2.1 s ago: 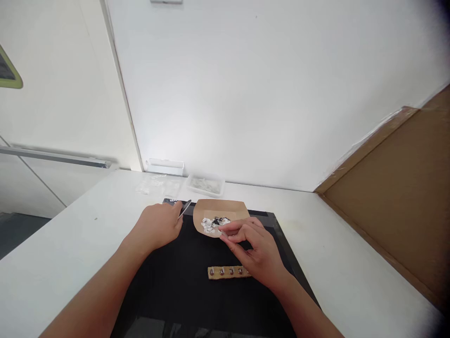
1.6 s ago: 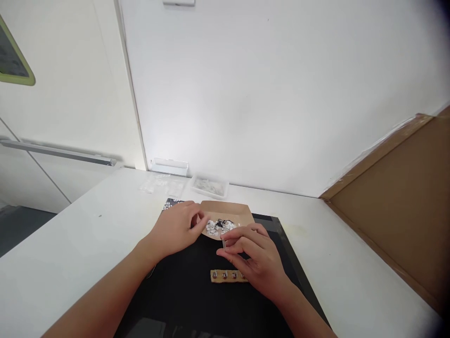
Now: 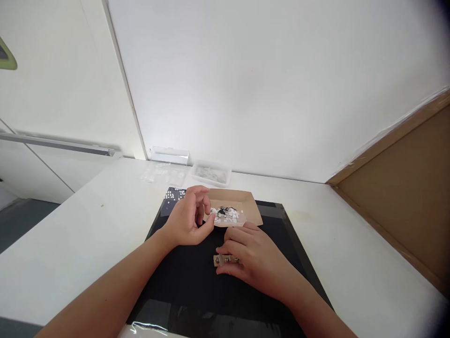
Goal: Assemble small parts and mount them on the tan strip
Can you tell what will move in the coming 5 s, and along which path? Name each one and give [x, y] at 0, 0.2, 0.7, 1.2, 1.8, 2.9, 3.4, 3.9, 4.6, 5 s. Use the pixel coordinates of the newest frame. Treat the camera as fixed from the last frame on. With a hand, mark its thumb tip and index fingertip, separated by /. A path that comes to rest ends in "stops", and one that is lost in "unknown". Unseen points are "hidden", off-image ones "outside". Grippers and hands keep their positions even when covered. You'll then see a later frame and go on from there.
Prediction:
clear artificial nail tip: hidden hidden hidden hidden hidden hidden hidden [218, 172] [231, 219] [226, 213]
left hand: [214, 219]/[210, 193] [213, 221]/[211, 193] [214, 224]/[212, 194] [214, 225]/[213, 194] [214, 223]/[214, 194] [195, 197]/[197, 175] [196, 200]/[194, 185] [197, 201]/[200, 191] [228, 224]/[237, 221] [223, 216]/[226, 217]
right hand: [218, 268]/[220, 255] [216, 267]/[220, 254] [215, 268]/[218, 254] [215, 269]/[218, 256] [217, 268]/[218, 251] [232, 176]/[226, 173] [217, 177]/[219, 173] [218, 170]/[217, 171] [234, 220]/[232, 214] [228, 217]/[227, 215]

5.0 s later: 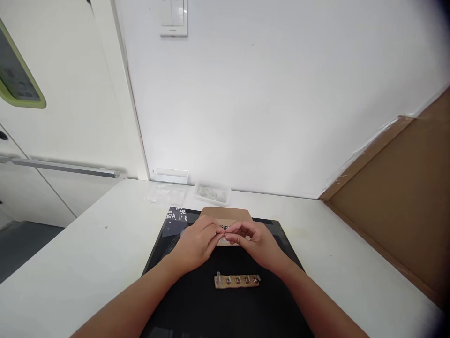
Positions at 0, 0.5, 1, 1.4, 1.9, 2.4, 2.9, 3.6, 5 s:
black nail file: hidden hidden hidden hidden [175, 241] [185, 218] [229, 221] [229, 226] [224, 227]
clear artificial nail tip: [225, 232] [238, 219] [242, 214] [243, 218] [237, 222] [236, 225] [237, 223] [238, 221] [233, 220]
left hand: [222, 235]/[225, 235] [219, 247]/[222, 237] [218, 257]/[218, 255] [190, 239]/[186, 232] [172, 248]/[169, 253] [179, 223]/[178, 226] [231, 224]/[232, 230] [235, 229]/[238, 229] [230, 226]/[231, 239]
right hand: [226, 235]/[226, 234] [239, 220]/[242, 222] [245, 212]/[242, 216] [246, 218]/[247, 223] [241, 223]/[239, 224] [240, 226]/[239, 227] [240, 225]/[240, 229] [242, 223]/[242, 226] [236, 219]/[238, 225]

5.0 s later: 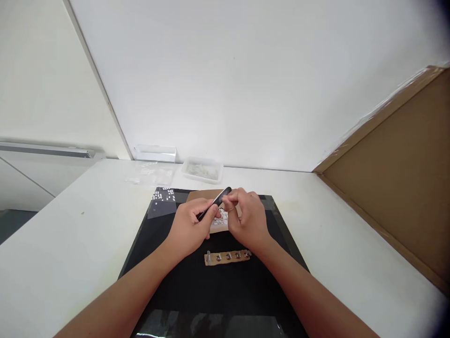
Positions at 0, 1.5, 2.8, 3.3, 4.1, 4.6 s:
left hand: [218, 205]/[220, 218] [215, 204]/[217, 218] [215, 206]/[217, 218] [214, 207]/[218, 213] [213, 207]/[217, 206] [213, 208]/[218, 205]

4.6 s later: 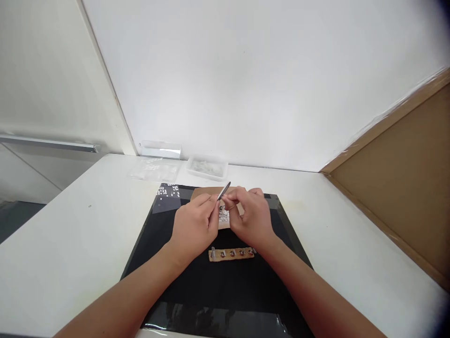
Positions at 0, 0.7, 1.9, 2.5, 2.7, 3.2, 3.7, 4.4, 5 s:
clear artificial nail tip: [223, 197] [231, 190] [227, 192] [221, 199] [226, 195] [225, 195] [224, 197] [228, 191] [222, 200]
left hand: [219, 204]/[224, 201] [220, 201]/[225, 209] stops
right hand: [227, 195]/[229, 203] [232, 190]/[235, 194] [231, 195]/[232, 198] [227, 198]/[229, 204] [231, 196]/[232, 202] [231, 195]/[232, 202] [230, 195]/[230, 202] [230, 194]/[231, 201] [228, 197]/[230, 205]

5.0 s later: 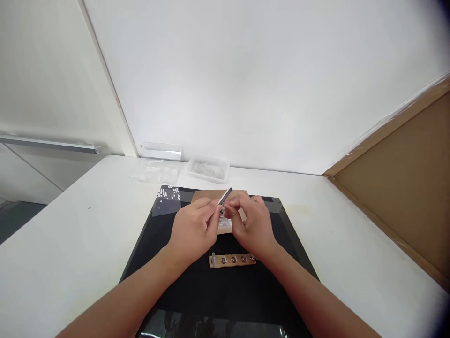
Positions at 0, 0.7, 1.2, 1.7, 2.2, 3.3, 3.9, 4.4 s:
clear artificial nail tip: [224, 204] [225, 200] [228, 198] [236, 194] [236, 193] [235, 195] [228, 197] [226, 200]
left hand: [221, 208]/[224, 213] [221, 209]/[225, 209] [222, 208]/[227, 213] [224, 208]/[232, 208] [224, 209]/[233, 205] [223, 211]/[227, 212] [221, 210]/[226, 208] [221, 210]/[225, 214]
right hand: [229, 201]/[231, 209] [229, 199]/[230, 207] [234, 198]/[233, 206] [238, 197]/[240, 200] [238, 196]/[240, 199] [237, 197]/[237, 203] [237, 198]/[233, 205] [234, 198]/[231, 204]

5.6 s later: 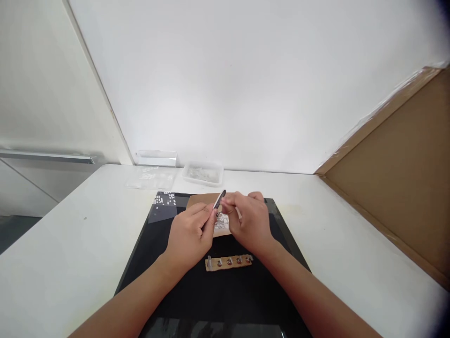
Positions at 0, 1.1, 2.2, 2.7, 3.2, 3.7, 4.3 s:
black nail file: [214, 207] [218, 207] hidden [155, 234] stops
clear artificial nail tip: [221, 200] [231, 197] [226, 198] [223, 205] [220, 210] [224, 212] [223, 222]
left hand: [216, 213]/[223, 215] [216, 212]/[225, 207] [177, 208]/[180, 200] [209, 202]/[215, 208] [220, 209]/[225, 215] [224, 215]/[228, 211] [226, 216]/[222, 217]
right hand: [229, 201]/[227, 208] [233, 196]/[234, 202] [228, 202]/[231, 202] [225, 208]/[229, 212] [228, 215]/[225, 220] [225, 218]/[229, 220] [221, 226]/[221, 215]

